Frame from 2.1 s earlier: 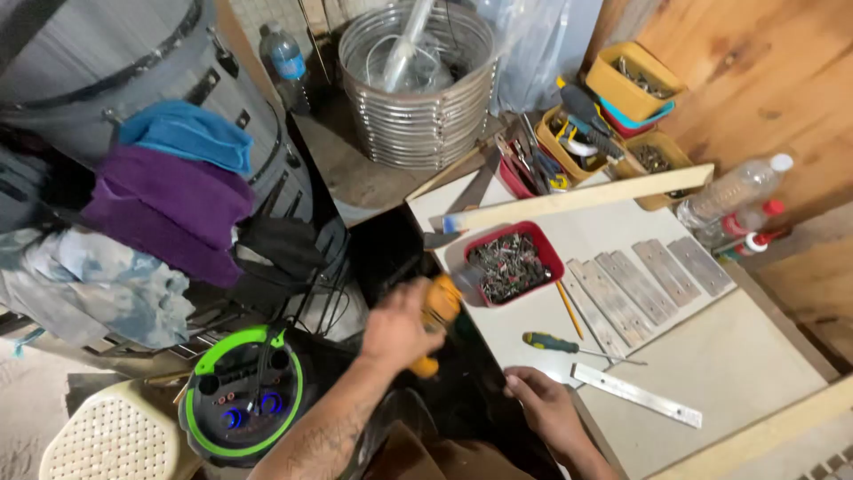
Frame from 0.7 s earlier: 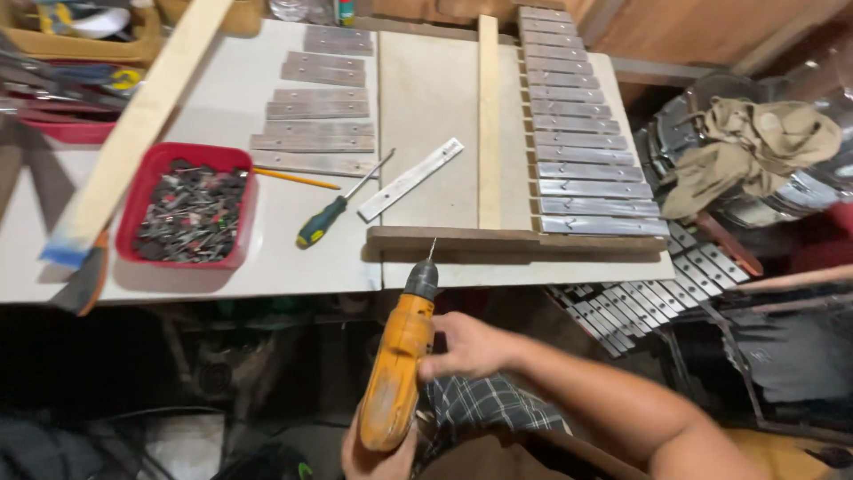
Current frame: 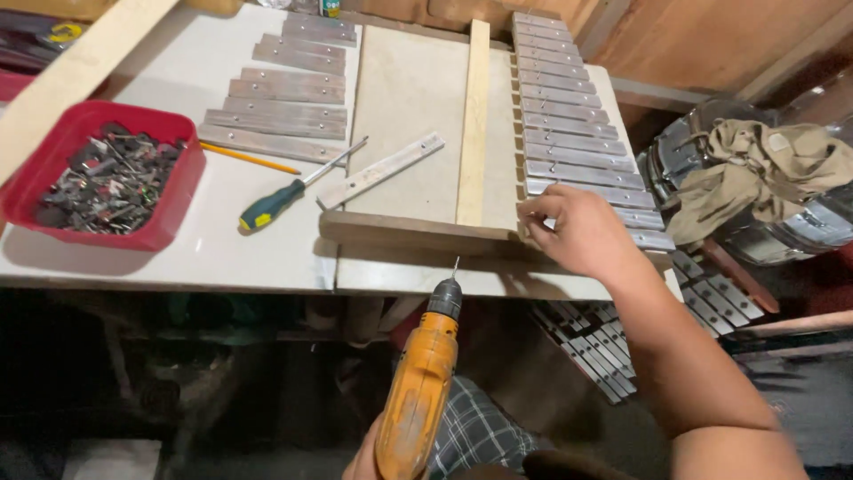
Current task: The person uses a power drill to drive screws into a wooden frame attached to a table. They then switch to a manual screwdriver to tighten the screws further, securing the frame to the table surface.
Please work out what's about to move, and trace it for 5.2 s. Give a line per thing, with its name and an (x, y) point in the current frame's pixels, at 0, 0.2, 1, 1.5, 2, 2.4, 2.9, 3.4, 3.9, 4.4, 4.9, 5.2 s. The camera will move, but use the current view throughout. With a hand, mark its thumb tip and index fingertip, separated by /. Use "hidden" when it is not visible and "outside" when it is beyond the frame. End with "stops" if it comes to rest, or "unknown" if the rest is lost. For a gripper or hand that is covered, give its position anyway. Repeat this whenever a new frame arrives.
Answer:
orange power drill: (420, 387) (453, 385) (471, 374) (471, 371) (475, 367) (470, 367) (460, 389) (460, 395) (451, 417) (452, 426) (452, 429) (459, 433)
wooden xylophone frame with metal bars: (540, 149) (540, 149) (548, 158) (545, 158) (547, 153) (545, 152) (543, 152) (542, 151) (545, 157) (543, 165) (544, 169) (547, 173)
left hand: (429, 451)/(384, 410) (467, 439)/(425, 411) (504, 430)/(488, 412) (504, 415)/(490, 394) (509, 413)/(496, 395) (503, 415)/(490, 402) (496, 436)/(467, 421) (493, 448)/(456, 430) (487, 464)/(451, 445) (486, 475)/(447, 453) outside/(454, 464) outside/(462, 471)
right hand: (533, 222)/(521, 213) (536, 242)/(527, 228) (543, 242)/(534, 227) (519, 245)/(507, 237) (533, 241)/(521, 222) (683, 253)/(684, 252) (575, 275)/(581, 246) (569, 265)/(577, 244) (572, 274)/(579, 251) (574, 285)/(580, 262) (578, 289)/(583, 266) (583, 296)/(587, 273)

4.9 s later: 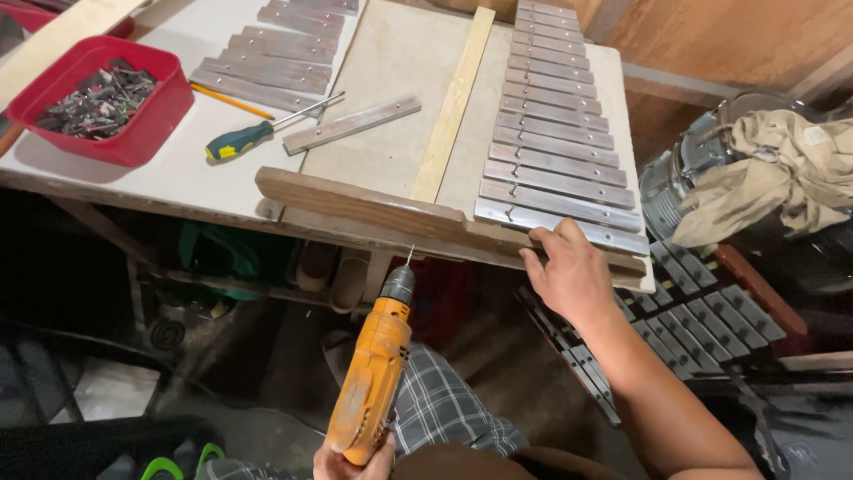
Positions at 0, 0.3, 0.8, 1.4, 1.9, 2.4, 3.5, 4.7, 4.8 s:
orange power drill: (372, 375) (376, 378) (390, 367) (394, 361) (395, 358) (402, 352) (411, 342) stops
pale wooden strip: (454, 105) (454, 105) (454, 105) (454, 105) (454, 105) (454, 105) (454, 105) (443, 109) (432, 106)
left hand: (394, 429)/(368, 409) (392, 438)/(371, 415) (404, 422)/(384, 387) (406, 416)/(388, 384) (403, 414)/(380, 374) (402, 411)/(381, 368) (420, 402)/(392, 362) (418, 399)/(391, 358) (417, 394)/(388, 358)
right hand: (524, 253)/(535, 231) (528, 260)/(539, 239) (506, 242)/(512, 229) (440, 226)/(445, 216) (451, 229)/(446, 222) (455, 232)/(448, 225) (456, 231)/(448, 225) (406, 177)/(419, 174) (414, 170)/(417, 155)

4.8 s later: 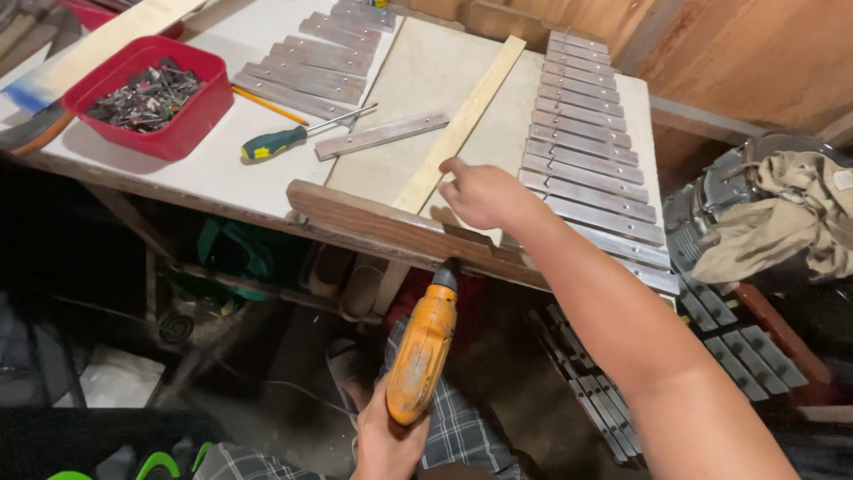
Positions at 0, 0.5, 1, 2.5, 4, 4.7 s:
orange power drill: (421, 349) (420, 356) (423, 350) (417, 356) (418, 348) (412, 374)
left hand: (427, 408)/(400, 368) (424, 416)/(397, 376) (429, 409)/(405, 371) (429, 412)/(402, 379) (421, 411)/(395, 370) (416, 440)/(390, 399)
right hand: (443, 182)/(445, 169) (464, 249)/(472, 236) (484, 246)/(470, 234) stops

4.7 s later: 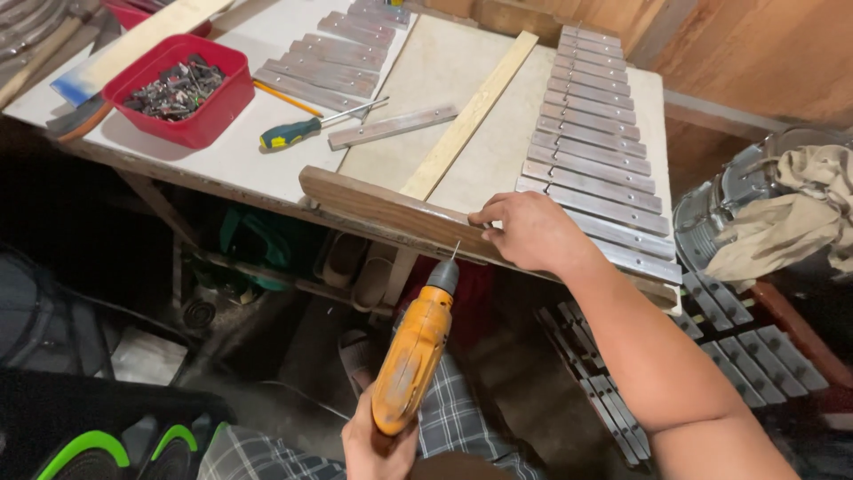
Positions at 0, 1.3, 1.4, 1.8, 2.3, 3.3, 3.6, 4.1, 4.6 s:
orange power drill: (413, 353) (426, 325) (425, 325) (423, 336) (426, 335) (427, 328) (424, 327) (424, 338) (424, 329)
left hand: (415, 415)/(391, 376) (428, 387)/(405, 348) (428, 386)/(405, 348) (427, 398)/(403, 358) (439, 394)/(414, 362) (434, 387)/(408, 350) (435, 376)/(416, 357) (429, 399)/(400, 358) (431, 387)/(404, 352)

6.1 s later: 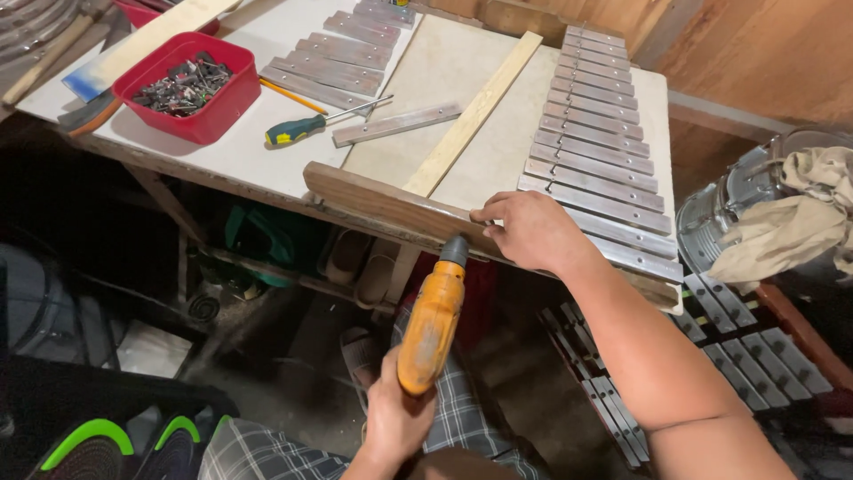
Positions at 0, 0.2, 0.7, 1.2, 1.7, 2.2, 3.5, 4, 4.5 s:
orange power drill: (431, 323) (421, 322) (427, 319) (425, 325) (424, 323) (405, 351) (420, 329) (428, 324) (432, 321)
left hand: (432, 386)/(407, 343) (419, 378)/(397, 341) (432, 379)/(403, 344) (430, 380)/(401, 347) (427, 381)/(400, 346) (411, 408)/(384, 374) (428, 380)/(408, 356) (436, 371)/(411, 347) (434, 376)/(415, 347)

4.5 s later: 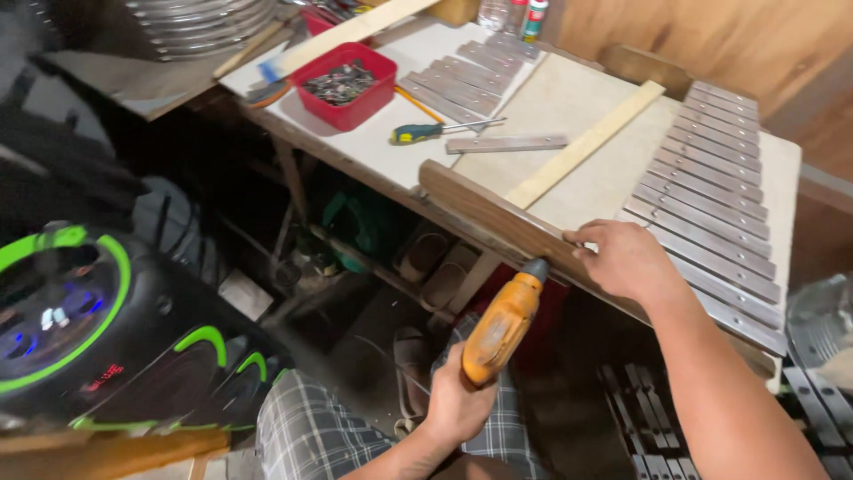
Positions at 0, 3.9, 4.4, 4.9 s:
orange power drill: (503, 324) hidden hidden (163, 65)

